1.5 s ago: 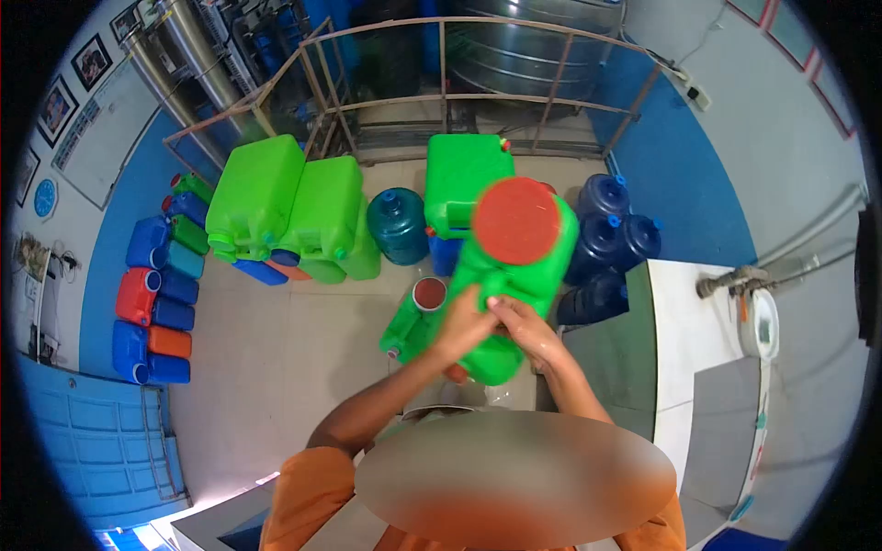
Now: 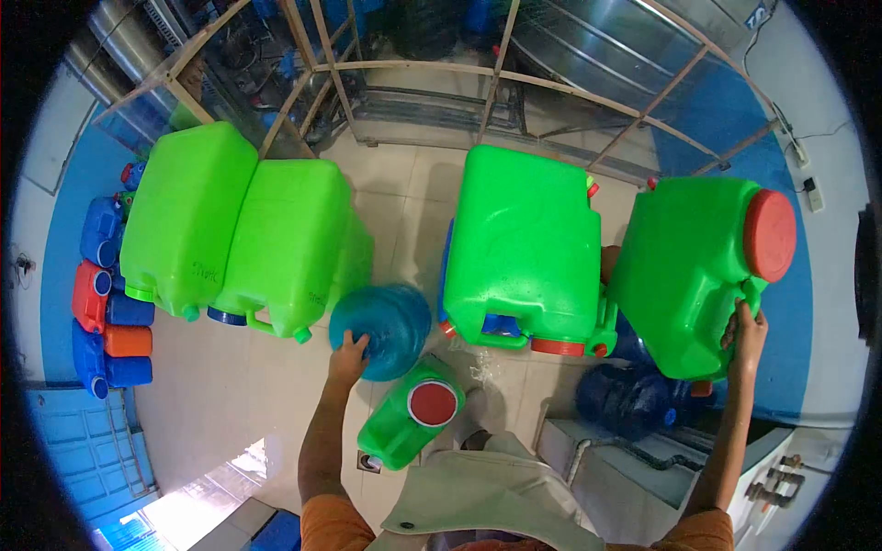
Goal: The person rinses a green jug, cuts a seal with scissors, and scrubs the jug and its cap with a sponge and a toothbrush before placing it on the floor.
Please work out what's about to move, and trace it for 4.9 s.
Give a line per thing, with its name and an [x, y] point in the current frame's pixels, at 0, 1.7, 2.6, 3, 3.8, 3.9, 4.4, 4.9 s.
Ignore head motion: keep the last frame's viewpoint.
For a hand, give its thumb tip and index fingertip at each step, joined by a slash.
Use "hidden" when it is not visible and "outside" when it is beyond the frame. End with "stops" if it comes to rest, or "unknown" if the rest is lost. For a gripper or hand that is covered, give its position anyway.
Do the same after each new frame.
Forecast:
green jug with red cap: [692, 275] [407, 261] hidden hidden [400, 315] [400, 315] [400, 315] hidden
teal round water bottle: [380, 331] [335, 370] [335, 370] [335, 370] [335, 370] [335, 370] [335, 370] hidden
green jug with red cap and yellow tap: [525, 248] [525, 248] [453, 239] [462, 244] [493, 246] stops
green jug with red cap: [602, 324] [602, 324] [595, 297] [586, 294] [599, 312] stops
green wide-mouth jug: [408, 416] [408, 416] [408, 416] [408, 416] [421, 429] [426, 448] hidden hidden
large red screw cap: [433, 404] [433, 404] [433, 404] [433, 404] [464, 417] [483, 442] hidden hidden
left hand: [367, 354]/[363, 334] [400, 301]/[395, 284] [448, 342]/[446, 323] [447, 344]/[447, 323] [434, 456]/[426, 434] [441, 484]/[435, 460] unknown
right hand: [743, 296]/[741, 311] [431, 287]/[427, 272] [600, 312]/[620, 300] [589, 308]/[601, 294] [592, 417]/[604, 392] [621, 468]/[629, 437] unknown

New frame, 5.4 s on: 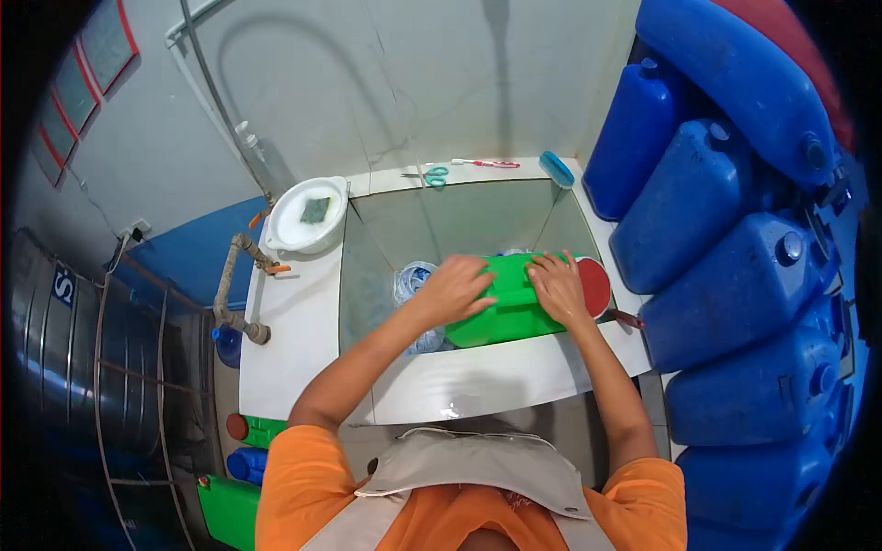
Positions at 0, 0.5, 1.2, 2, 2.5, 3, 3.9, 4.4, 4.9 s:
green wide-mouth jug: [513, 300] [503, 299] [493, 300] [511, 298] [519, 296] stops
large red screw cap: [593, 287] [587, 288] [562, 288] [586, 286] [600, 286] stops
small red spout cap: hidden hidden [428, 315] [411, 294] [433, 214] [443, 227] [409, 225] [404, 254] [427, 240]
teal-handled scissors: [430, 176] [430, 176] [430, 176] [430, 176] [430, 176] [431, 175] [439, 253] [417, 252] [449, 221]
left hand: [494, 299]/[494, 275] [460, 297]/[448, 296] [433, 303]/[419, 297] [414, 290]/[418, 300] [436, 200]/[437, 202] [445, 226]/[444, 226] [418, 229]/[415, 221] [422, 264]/[420, 254] [429, 248]/[422, 243]
right hand: [530, 268]/[531, 262] [525, 273]/[526, 268] [482, 313]/[498, 296] [511, 297]/[524, 286] [415, 172]/[416, 177] [440, 177]/[445, 175] [437, 250]/[448, 277] [428, 260]/[430, 239] [438, 227]/[444, 221]

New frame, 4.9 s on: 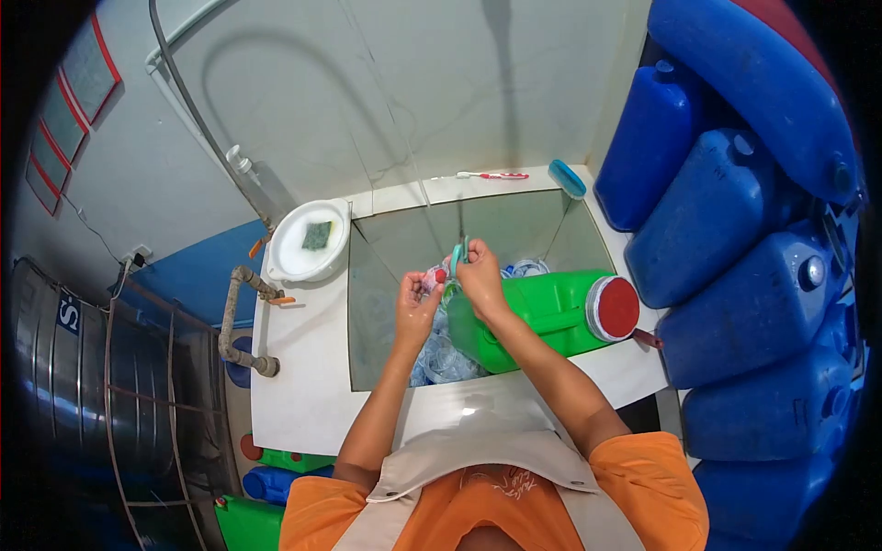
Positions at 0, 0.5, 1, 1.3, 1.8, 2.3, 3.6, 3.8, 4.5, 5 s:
green wide-mouth jug: [537, 318] [537, 318] [537, 318] [529, 319] [456, 336] [446, 338] stops
large red screw cap: [616, 307] [616, 307] [616, 307] [603, 310] [499, 330] [458, 339] [436, 339] [386, 316] [405, 283] [443, 264]
small red spout cap: [437, 275] [447, 250] [373, 302] [388, 286] [327, 342] [334, 333] stops
teal-handled scissors: [459, 251] [467, 223] [610, 248] [620, 269] [526, 292] [461, 315] [439, 278] [446, 327] [418, 250] [474, 209]
left hand: [439, 281]/[431, 275] [454, 250]/[447, 248] [378, 300]/[371, 292] [395, 287]/[391, 284] [317, 327]/[317, 330] [447, 327]/[431, 310] [420, 318]/[407, 324] [368, 292]/[357, 293] [396, 258]/[384, 253] [437, 271]/[423, 259]
right hand: [448, 258]/[454, 250] [471, 229]/[481, 220] [603, 249]/[614, 247] [610, 272]/[619, 275] [517, 301]/[525, 294] [451, 308]/[461, 297] [427, 280]/[425, 282] [429, 306]/[433, 322] [420, 258]/[433, 251] [469, 214]/[471, 206]

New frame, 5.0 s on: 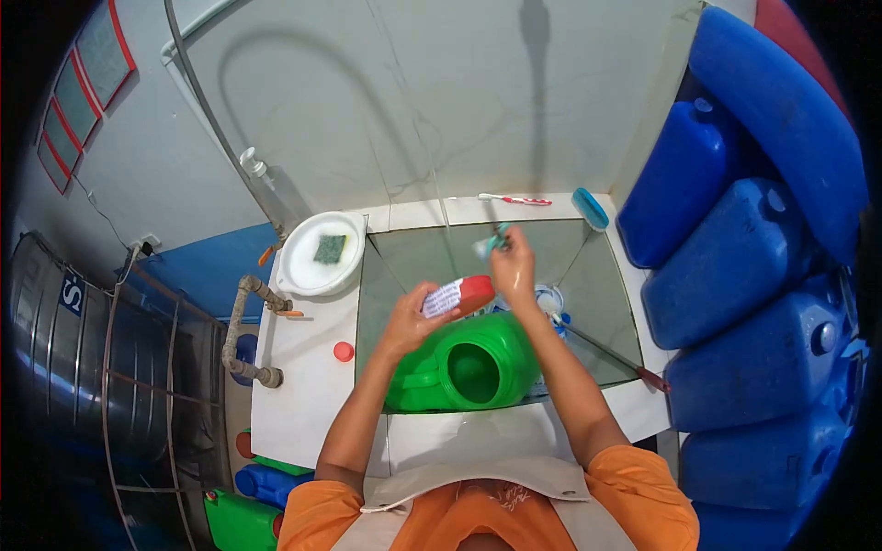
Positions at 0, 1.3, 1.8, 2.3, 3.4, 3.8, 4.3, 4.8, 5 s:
green wide-mouth jug: [460, 366] [460, 366] [460, 366] [460, 366] [460, 366] [460, 366] [459, 358] [473, 311] [472, 312]
large red screw cap: [460, 298] [441, 281] [392, 304] [396, 271] [389, 267] [378, 302] [322, 332] stops
teal-handled scissors: [496, 241] [476, 212] stops
yellow and green sponge: [329, 248] [329, 248] [323, 248] [378, 283] [413, 251] [432, 277] [454, 316] [466, 277] [486, 254]
left hand: [454, 307]/[440, 292] [434, 259]/[438, 260] [379, 290]/[388, 281] [359, 270]/[385, 257] [347, 250]/[384, 237] [391, 308]/[387, 298] [430, 373]/[419, 348] [442, 297]/[428, 295] [448, 299]/[431, 297]
right hand: [491, 247]/[494, 238] [441, 232]/[439, 239] [325, 247]/[329, 237] [386, 290]/[372, 268] [410, 261]/[410, 245] [436, 278]/[436, 275] [460, 319]/[447, 319] [481, 271]/[480, 257] [481, 267]/[480, 257]

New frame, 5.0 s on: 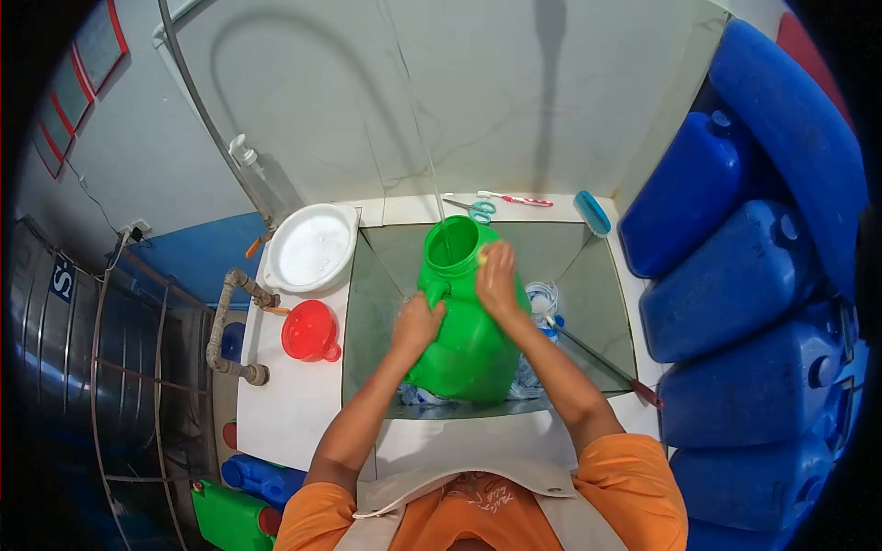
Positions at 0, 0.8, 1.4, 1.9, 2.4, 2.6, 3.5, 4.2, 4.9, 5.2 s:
green wide-mouth jug: [466, 314] [440, 330] [438, 332] [442, 336] [437, 340] [432, 335] [442, 341] stops
yellow and green sponge: [484, 258] [402, 359] [465, 301] [493, 300] [337, 237] [322, 241] [481, 341] [521, 356] [451, 374] [488, 358]
left hand: [441, 303]/[424, 300] [387, 321]/[379, 339] [380, 318]/[376, 340] [383, 317]/[377, 340] [378, 323]/[373, 344] [380, 322]/[374, 342] [382, 321]/[380, 340] stops
right hand: [477, 271]/[477, 260] [402, 359]/[404, 353] [460, 321]/[456, 301] [480, 304]/[484, 294] [348, 247]/[341, 234] [320, 257]/[310, 247] [482, 340]/[489, 326] [504, 351]/[514, 345] [432, 376]/[452, 359] [457, 357]/[470, 342]

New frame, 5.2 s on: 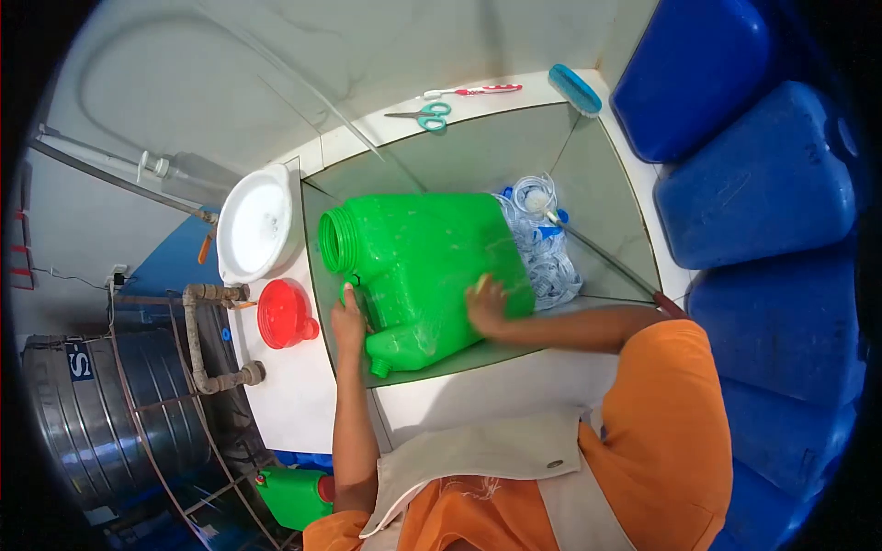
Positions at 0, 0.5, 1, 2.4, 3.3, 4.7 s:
green wide-mouth jug: [427, 281] [426, 274] [424, 276] [431, 274] [455, 276] [427, 268]
yellow and green sponge: [484, 285] [449, 289] [463, 275] [515, 244] [459, 222] [447, 270]
left hand: [347, 280]/[357, 301] [348, 279]/[358, 303] [347, 280]/[353, 302] [346, 284]/[354, 304] [394, 324]/[377, 314] [353, 270]/[344, 260]
right hand: [447, 293]/[459, 270] [437, 296]/[438, 269] [450, 281]/[454, 261] [497, 238]/[504, 233] [477, 217]/[465, 208] [438, 287]/[440, 261]

